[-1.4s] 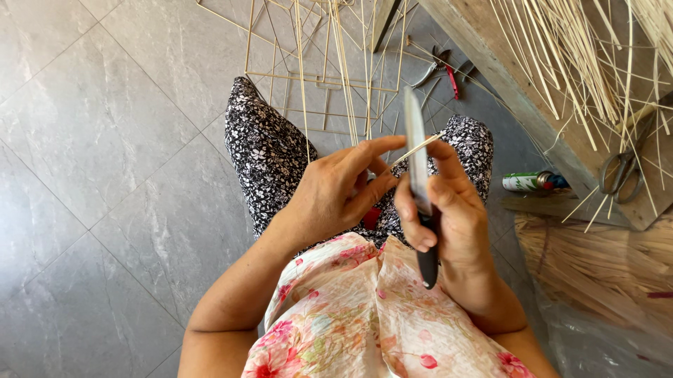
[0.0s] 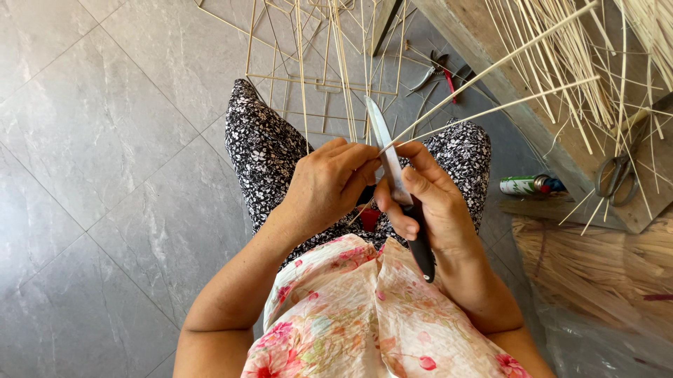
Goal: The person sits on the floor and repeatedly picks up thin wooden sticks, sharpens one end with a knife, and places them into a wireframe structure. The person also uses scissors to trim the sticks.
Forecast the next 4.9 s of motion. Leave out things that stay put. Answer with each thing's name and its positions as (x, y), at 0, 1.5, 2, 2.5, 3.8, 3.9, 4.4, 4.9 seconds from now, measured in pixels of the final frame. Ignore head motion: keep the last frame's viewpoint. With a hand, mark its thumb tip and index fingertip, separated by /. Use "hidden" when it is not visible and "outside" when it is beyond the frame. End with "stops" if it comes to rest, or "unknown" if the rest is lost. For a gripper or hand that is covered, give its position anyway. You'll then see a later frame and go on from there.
knife with black and red handle: (401, 191) (357, 203) (370, 221) (468, 170) (413, 153) (412, 152) (448, 155) (449, 166)
thin bamboo stick: (473, 117) (339, 145) (367, 98) (397, 47) (403, 88) (402, 88) (454, 92) (458, 94)
thin bamboo stick: (489, 69) hidden hidden hidden (416, 83) (416, 79) (380, 67) (410, 69)
left hand: (374, 168)/(375, 158) (395, 48)/(378, 58) unknown
right hand: (411, 167)/(392, 152) (348, 182)/(331, 179) (358, 212)/(342, 193) (462, 152)/(442, 150) (394, 141)/(391, 138) (394, 141)/(392, 138) (436, 141)/(428, 137) (434, 154)/(427, 153)

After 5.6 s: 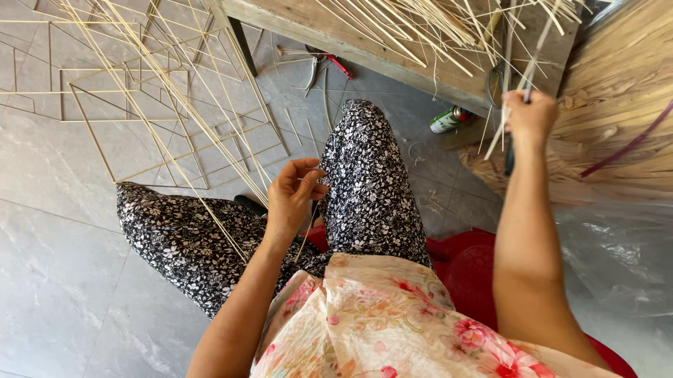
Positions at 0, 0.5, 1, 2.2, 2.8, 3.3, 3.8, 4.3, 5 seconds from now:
knife with black and red handle: (519, 118) (391, 215) (352, 207) (382, 117) (393, 110) (394, 139) (433, 84) (425, 24) (425, 24)
thin bamboo stick: (531, 68) (325, 101) (253, 103) (301, 181) (319, 186) (321, 171) (304, 136) (317, 140) (319, 142)
left hand: (316, 171)/(317, 162) (357, 180)/(359, 160) (286, 153)/(295, 135) (228, 261)/(237, 253) (253, 268)/(264, 266) (254, 251)/(262, 247) (266, 221)/(277, 220) (276, 225)/(286, 224) (281, 224)/(290, 224)
right hand: (509, 93)/(509, 94) (386, 197)/(381, 199) (359, 207)/(345, 208) (387, 127)/(388, 95) (396, 112)/(401, 90) (396, 123)/(389, 95) (425, 77)/(425, 63) (459, 22)/(464, 9) (503, 79)/(510, 82)

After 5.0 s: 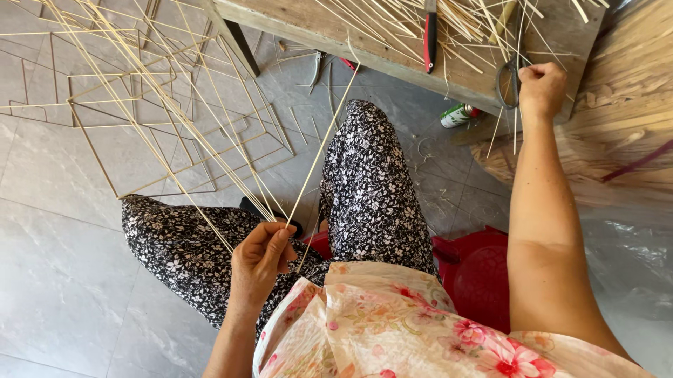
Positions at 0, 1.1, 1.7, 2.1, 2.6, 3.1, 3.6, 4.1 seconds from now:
dark metal scissors: (518, 61) (520, 68) (542, 54) (546, 60) (406, 141) (414, 146) (499, 95) (486, 97)
thin bamboo stick: (321, 147) (322, 151) (322, 153) (320, 151) (332, 159) (327, 183) (312, 172) (322, 173)
right hand: (521, 69)/(528, 71) (519, 81)/(532, 70) (568, 39)/(543, 60) (556, 58)/(538, 62) (427, 158)/(410, 128) (429, 159)/(416, 142) (476, 95)/(496, 83) (472, 91)/(495, 85)

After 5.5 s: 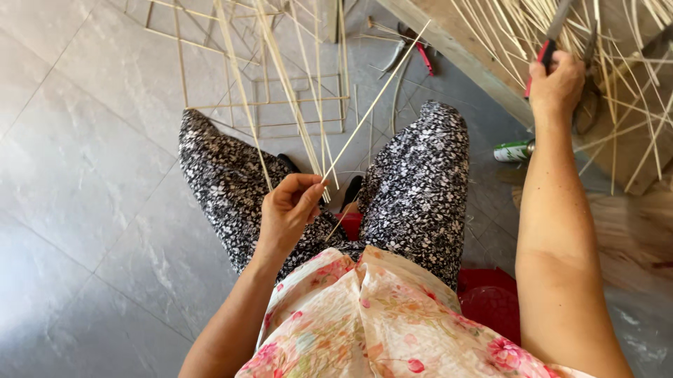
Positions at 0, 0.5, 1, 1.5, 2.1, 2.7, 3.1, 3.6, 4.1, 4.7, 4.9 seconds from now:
knife with black and red handle: (550, 42) (581, 73) (395, 179) (336, 218) (347, 226) (355, 221) (360, 220) (404, 192) (429, 178) (518, 144) (475, 159)
thin bamboo stick: (368, 113) (349, 105) (337, 106) (380, 109) (433, 116) (437, 123) (430, 133) (411, 164) (409, 163) (390, 162) (391, 111)
left hand: (318, 187)/(322, 183) (313, 179)/(318, 177) (304, 183)/(323, 185) (329, 196)/(341, 193) (336, 205)/(340, 199) (332, 216)/(340, 213) (327, 226)/(336, 225) (316, 236)/(325, 234) (315, 237)/(323, 234) (298, 233)/(307, 231) (315, 209)/(327, 198)
right hand: (539, 67)/(556, 55) (575, 82)/(591, 63) (433, 166)/(421, 143) (377, 200)/(354, 174) (371, 212)/(358, 171) (371, 210)/(365, 178) (380, 204)/(373, 178) (415, 176)/(406, 156) (434, 157)/(427, 140) (536, 109)/(529, 100) (467, 168)/(455, 126)

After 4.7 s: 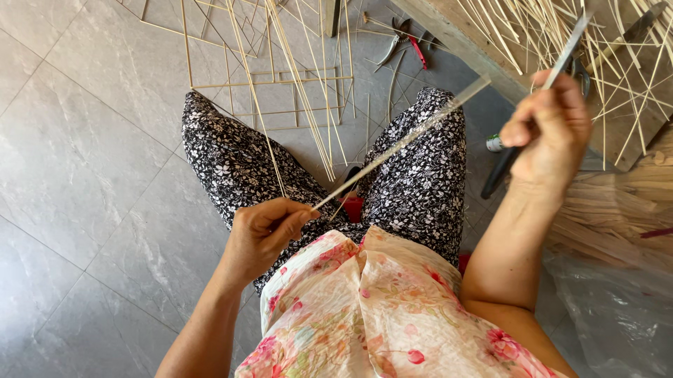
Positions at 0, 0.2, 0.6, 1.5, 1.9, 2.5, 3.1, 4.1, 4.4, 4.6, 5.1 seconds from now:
knife with black and red handle: (536, 107) (501, 118) (437, 138) (387, 164) (401, 154) (388, 177) (360, 186) (431, 150) (377, 175) (376, 173) (430, 131)
thin bamboo stick: (400, 144) (403, 93) (454, 102) (433, 102) (434, 101) (435, 90) (429, 91) (424, 97) (419, 93) (424, 93) (435, 102)
left hand: (308, 214)/(316, 213) (325, 189)/(337, 180) (333, 183)/(341, 185) (338, 190)/(341, 188) (338, 195)/(342, 193) (341, 176)/(350, 174) (336, 177)/(338, 175) (325, 187)/(335, 194) (333, 185)/(347, 195) (334, 188)/(343, 195) (323, 201)/(332, 207)
right hand: (541, 92)/(534, 83) (477, 145)/(466, 105) (431, 143)/(416, 112) (382, 166)/(376, 147) (395, 155)/(390, 140) (396, 173)/(383, 136) (351, 187)/(343, 164) (428, 151)/(413, 112) (371, 178)/(361, 153) (369, 174)/(361, 155) (425, 127)/(417, 114)

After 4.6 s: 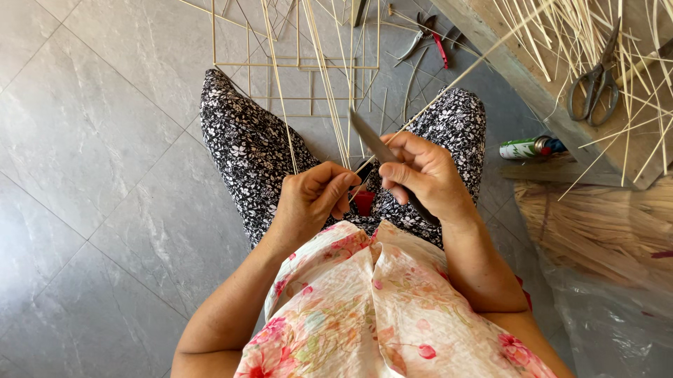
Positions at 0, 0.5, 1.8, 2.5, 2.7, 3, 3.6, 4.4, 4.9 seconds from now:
knife with black and red handle: (392, 166) (453, 127) (385, 177) (383, 167) (383, 166) (398, 154) (398, 162) (472, 132) (462, 139)
thin bamboo stick: (450, 87) (460, 98) (427, 83) (426, 84) (425, 83) (426, 90) (434, 84) (319, 67) (322, 60)
left hand: (348, 178)/(356, 187) (336, 191)/(344, 198) (362, 177)/(365, 173) (355, 182)/(358, 180) (355, 183)/(359, 182) (356, 191)/(362, 186) (367, 185)/(373, 179) (310, 126)/(313, 125) (329, 98)/(329, 97)
right hand: (385, 167)/(379, 147) (448, 122)/(440, 109) (379, 177)/(366, 152) (375, 169)/(369, 153) (375, 167)/(370, 154) (391, 153)/(386, 145) (391, 161)/(387, 147) (478, 110)/(479, 98) (467, 118)/(464, 107)

